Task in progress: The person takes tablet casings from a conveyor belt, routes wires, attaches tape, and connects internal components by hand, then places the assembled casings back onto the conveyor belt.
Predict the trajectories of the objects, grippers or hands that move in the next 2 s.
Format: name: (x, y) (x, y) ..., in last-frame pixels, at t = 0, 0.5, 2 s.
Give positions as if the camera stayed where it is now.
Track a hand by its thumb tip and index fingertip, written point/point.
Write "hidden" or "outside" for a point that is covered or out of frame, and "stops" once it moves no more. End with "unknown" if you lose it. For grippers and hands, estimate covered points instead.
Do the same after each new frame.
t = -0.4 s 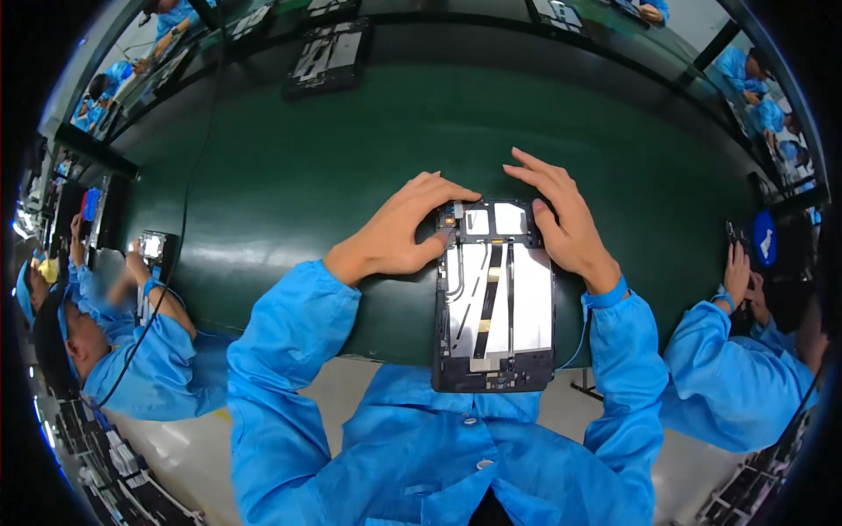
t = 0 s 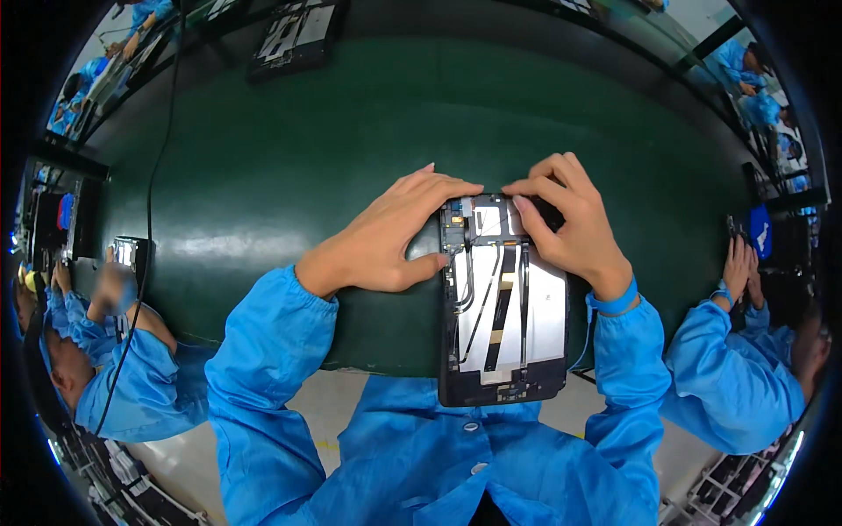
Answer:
left hand: (435, 263)/(477, 190) (436, 263)/(481, 192) (438, 260)/(468, 249)
right hand: (525, 204)/(515, 194) (507, 226)/(517, 225) (505, 251)/(537, 265)

